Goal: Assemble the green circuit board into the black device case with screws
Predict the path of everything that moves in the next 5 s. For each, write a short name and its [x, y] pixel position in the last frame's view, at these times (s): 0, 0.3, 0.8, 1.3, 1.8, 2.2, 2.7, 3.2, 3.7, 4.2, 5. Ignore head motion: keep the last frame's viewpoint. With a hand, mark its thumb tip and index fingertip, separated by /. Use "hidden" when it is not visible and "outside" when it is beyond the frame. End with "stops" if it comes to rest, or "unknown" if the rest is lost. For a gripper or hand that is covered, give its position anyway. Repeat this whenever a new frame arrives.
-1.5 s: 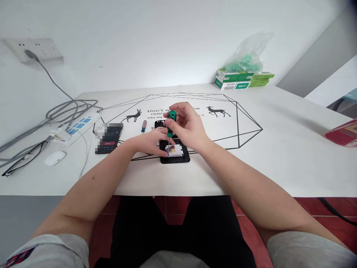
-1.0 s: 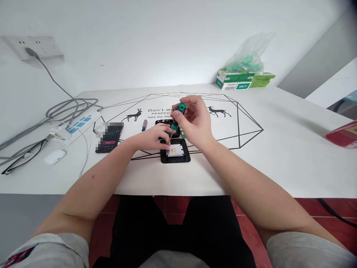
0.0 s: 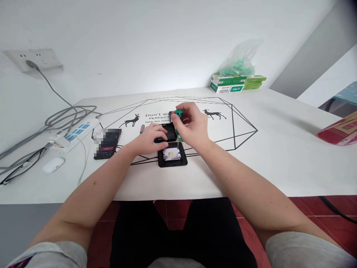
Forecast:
green and black screwdriver: [178, 127] [177, 129] [174, 131] [174, 131] [174, 132] [172, 132] [171, 133] [173, 131] [171, 132] [173, 131] [174, 130]
left hand: [166, 144]/[165, 143] [170, 163]/[166, 154] [164, 160]/[160, 153] [166, 160]/[161, 151] [167, 161]/[165, 152] [167, 160]/[166, 153] [168, 160]/[167, 153] [168, 161]/[166, 153] [168, 160]/[167, 153] [168, 160]/[167, 151] [171, 160]/[175, 143]
right hand: [172, 116]/[175, 110] [170, 120]/[172, 116] [168, 122]/[171, 117] [166, 124]/[170, 118] [163, 125]/[174, 121] [172, 119]/[166, 120] [171, 118]/[169, 123] [171, 118]/[169, 117] [166, 127]/[173, 120] [174, 119]/[168, 119] [169, 118]/[170, 116]

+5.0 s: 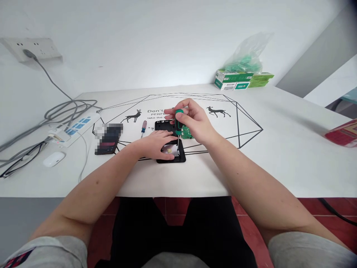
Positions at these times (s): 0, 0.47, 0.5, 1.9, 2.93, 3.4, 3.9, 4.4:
green and black screwdriver: [179, 127] [176, 128] [176, 128] [179, 124] [191, 111] [205, 113] hidden hidden
left hand: [173, 157]/[177, 140] [173, 158]/[177, 141] [173, 158]/[177, 141] [173, 157]/[176, 141] [158, 129]/[162, 131] [149, 127]/[153, 130] [146, 125]/[151, 127] [156, 129]/[158, 128]
right hand: [174, 114]/[175, 111] [177, 110]/[172, 114] [177, 110]/[173, 113] [172, 118]/[177, 105] [185, 103]/[190, 91] [202, 116]/[204, 113] [205, 122]/[205, 117] [186, 122]/[187, 122]

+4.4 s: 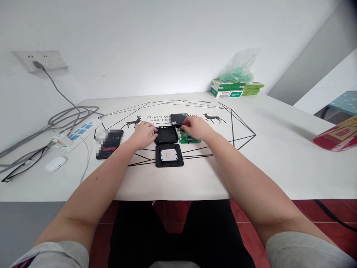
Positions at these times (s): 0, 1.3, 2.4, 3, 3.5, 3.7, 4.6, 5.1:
green circuit board: [189, 136] [185, 136] [167, 131] [164, 134] [164, 135] [166, 134] stops
left hand: [156, 134]/[158, 133] [163, 153]/[165, 142] [161, 143]/[158, 125] [161, 143]/[159, 125] [162, 143]/[159, 125] [162, 143]/[160, 125] [161, 143]/[160, 128] [161, 143]/[160, 137]
right hand: [184, 128]/[185, 128] [190, 144]/[190, 144] [177, 133]/[174, 134] [170, 137]/[166, 138] [166, 140]/[167, 138] [167, 140]/[173, 134] [171, 141]/[175, 139] [178, 148]/[181, 140]

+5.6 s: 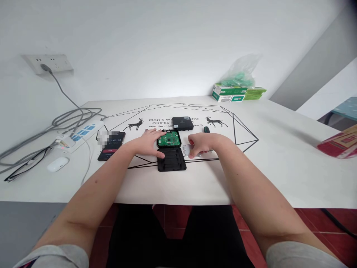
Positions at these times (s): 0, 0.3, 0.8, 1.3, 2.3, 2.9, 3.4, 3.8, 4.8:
green and black screwdriver: [207, 132] [207, 132] [207, 132] [207, 132] [205, 131] [171, 129] [171, 128] [173, 126] [175, 124]
silver metal plate with yellow pad: [190, 151] [190, 150] [171, 158] stops
left hand: [165, 158]/[165, 133] [164, 162]/[166, 136] [161, 164]/[169, 140] [161, 163]/[168, 141] [150, 137]/[152, 137] [149, 138]/[155, 135] [150, 138]/[154, 134] [154, 135]/[153, 134] [155, 136]/[157, 138]
right hand: [192, 160]/[193, 149] [195, 158]/[193, 147] [173, 166]/[176, 156] [171, 166]/[175, 157] [198, 131]/[202, 132] [174, 127]/[179, 123] [172, 130]/[177, 125] [174, 125]/[180, 121] [176, 122]/[181, 118]

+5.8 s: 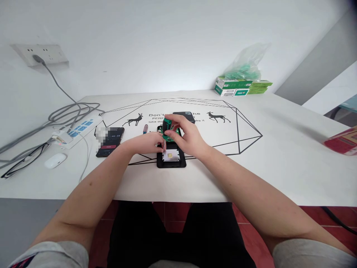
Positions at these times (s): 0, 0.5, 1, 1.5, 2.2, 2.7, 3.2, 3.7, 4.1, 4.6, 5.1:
left hand: [162, 150]/[164, 154] [160, 149]/[162, 153] [154, 133]/[157, 134] [145, 128]/[149, 128] [147, 131]/[151, 131] stops
right hand: [168, 131]/[161, 117] [168, 129]/[165, 117] [169, 126]/[172, 117] [168, 127]/[177, 119] [173, 122]/[167, 116] [169, 126]/[173, 119] [171, 126]/[165, 117] [171, 125]/[164, 119] [170, 126]/[173, 120] [170, 127]/[167, 120] [171, 126]/[169, 119]

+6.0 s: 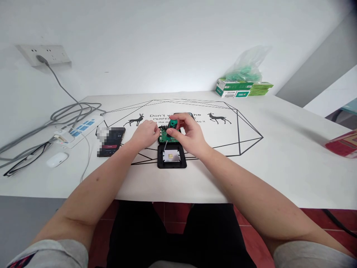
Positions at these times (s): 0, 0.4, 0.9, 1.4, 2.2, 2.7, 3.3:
left hand: [156, 129]/[155, 133] [158, 132]/[158, 135] [158, 133]/[162, 135] [160, 135]/[162, 137] [148, 130]/[153, 131] stops

